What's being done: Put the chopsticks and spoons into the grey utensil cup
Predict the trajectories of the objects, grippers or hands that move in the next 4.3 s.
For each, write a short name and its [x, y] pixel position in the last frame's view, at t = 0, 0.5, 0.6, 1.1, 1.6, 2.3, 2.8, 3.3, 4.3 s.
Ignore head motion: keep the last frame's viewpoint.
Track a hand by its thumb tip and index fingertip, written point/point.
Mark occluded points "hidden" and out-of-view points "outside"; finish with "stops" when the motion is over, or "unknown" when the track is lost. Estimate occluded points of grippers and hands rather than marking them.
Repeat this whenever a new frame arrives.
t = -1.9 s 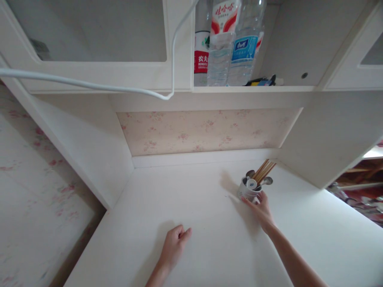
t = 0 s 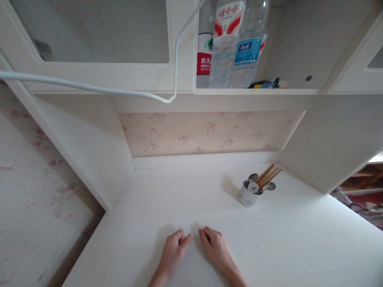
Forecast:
grey perforated utensil cup: [248, 194] [248, 194] [248, 194] [248, 194] [248, 194] [248, 194] [243, 196] [187, 262] [186, 251]
bunch of chopsticks and spoons: [262, 181] [262, 181] [262, 181] [262, 181] [262, 181] [262, 181] [252, 179] [183, 219] [169, 216]
left hand: [192, 234]/[181, 246] [192, 234]/[182, 245] [192, 234]/[182, 246] [192, 234]/[182, 247] [192, 235]/[182, 247] [192, 235]/[182, 248] [184, 228]/[177, 241] [175, 204]/[181, 197] [171, 205]/[173, 201]
right hand: [200, 229]/[202, 242] [201, 228]/[201, 239] [201, 228]/[200, 237] [202, 228]/[199, 234] [201, 228]/[196, 231] [241, 209]/[254, 208] [236, 195]/[244, 191] [190, 273]/[185, 251] [194, 227]/[179, 245]

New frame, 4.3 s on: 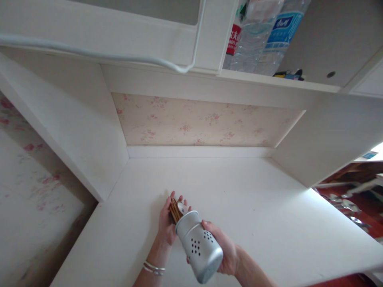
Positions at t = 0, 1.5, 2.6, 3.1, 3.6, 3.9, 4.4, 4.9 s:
grey perforated utensil cup: [199, 246] [192, 266] hidden hidden [210, 232] [210, 233] [212, 238] [212, 241]
bunch of chopsticks and spoons: [178, 210] hidden [144, 182] [149, 180] [155, 178] [152, 177] [157, 176] [154, 180]
right hand: [202, 220]/[186, 238] [201, 261]/[181, 262] unknown

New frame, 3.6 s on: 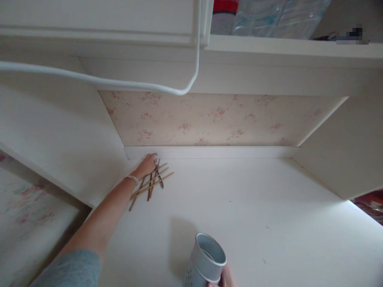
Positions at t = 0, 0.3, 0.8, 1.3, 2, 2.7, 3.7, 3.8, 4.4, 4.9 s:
grey perforated utensil cup: [205, 262] [204, 265] [204, 275] [204, 277] [203, 276] [203, 273] [201, 244] [195, 232] [174, 162] [175, 161]
left hand: [158, 161]/[158, 157] [145, 161]/[143, 157] [155, 186]/[154, 181] [143, 182]/[145, 181] [145, 186]/[149, 184] [155, 191]/[152, 194] [144, 247]/[137, 269] [140, 259]/[131, 284] [140, 263]/[134, 286] [140, 262]/[135, 285]
right hand: [210, 286]/[201, 249] outside/[199, 249] outside/[199, 257] [208, 286]/[200, 259] [208, 284]/[200, 256] [207, 284]/[200, 258] [201, 254]/[201, 232] [193, 241]/[196, 220] [169, 168]/[178, 157] [182, 187]/[187, 177]

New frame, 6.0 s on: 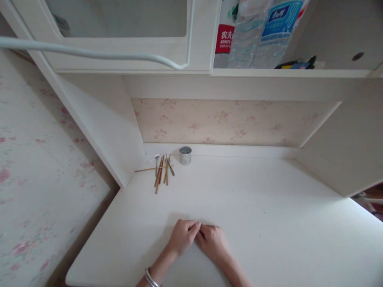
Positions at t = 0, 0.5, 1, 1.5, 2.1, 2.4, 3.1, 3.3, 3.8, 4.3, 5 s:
bunch of chopsticks and spoons: [162, 170] [162, 170] [162, 170] [162, 170] [165, 166] [162, 172] [162, 176] [164, 179] [163, 175] [163, 177] [170, 181]
wooden chopstick: [153, 168] [153, 168] [153, 168] [153, 168] [153, 168] [149, 169] [151, 174] [153, 179] [151, 176] [159, 177] [154, 191]
left hand: [200, 222]/[191, 237] [200, 222]/[193, 238] [200, 222]/[193, 237] [201, 222]/[193, 239] [179, 171]/[172, 163] [172, 164]/[164, 157] [174, 171]/[169, 166] [175, 178]/[169, 172] [173, 173]/[168, 165] [168, 166]/[162, 163] [177, 190]/[175, 182]
right hand: [198, 230]/[198, 238] [199, 230]/[197, 237] [198, 229]/[197, 237] [199, 229]/[197, 237] [195, 223]/[197, 234] [195, 222]/[197, 233] [195, 223]/[198, 232] [195, 224]/[198, 233] [196, 224]/[198, 232] [196, 222]/[198, 230] [196, 227]/[197, 235]

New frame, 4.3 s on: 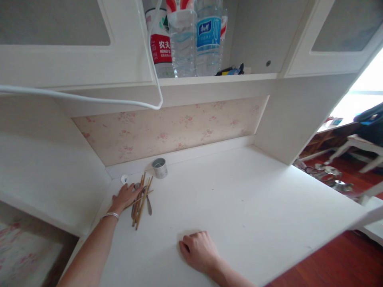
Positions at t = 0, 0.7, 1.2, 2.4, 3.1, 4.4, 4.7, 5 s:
grey perforated utensil cup: [160, 168] [160, 168] [160, 168] [160, 168] [160, 168] [175, 179] [200, 203] [201, 209]
bunch of chopsticks and spoons: [139, 200] [148, 204] [151, 222] [148, 232] [146, 230] [146, 238] [150, 236] [155, 233]
wooden chopstick: [133, 203] [127, 226] [129, 236] [123, 258] [125, 256] [122, 277] [128, 265] [135, 260]
left hand: [141, 187]/[134, 184] [156, 212]/[152, 202] [163, 230]/[161, 216] [161, 236]/[159, 223] [160, 229]/[159, 216] [158, 246]/[158, 236] [165, 239]/[163, 224] [171, 234]/[169, 220]
right hand: [183, 242]/[187, 249] [183, 248]/[187, 255] [183, 251]/[186, 258] [183, 251]/[186, 257] [183, 251]/[186, 258] [177, 180]/[174, 181] [206, 209]/[201, 207] [210, 218]/[203, 217]

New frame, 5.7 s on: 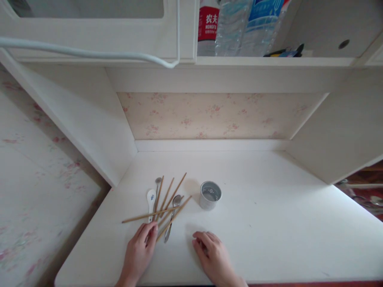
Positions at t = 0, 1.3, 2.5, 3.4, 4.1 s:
wooden chopstick: [178, 212] [189, 208] [211, 180] [217, 187] [217, 187]
wooden chopstick: [151, 214] [151, 214] [151, 214] [153, 212] [189, 171]
left hand: [156, 230]/[158, 225] [154, 228]/[157, 228] [154, 226]/[156, 225] [150, 213]/[152, 216] [193, 174]/[191, 172]
right hand: [196, 240]/[192, 239] [199, 195]/[198, 196] [211, 177]/[208, 180] [204, 207]/[212, 188] [201, 212]/[208, 195]

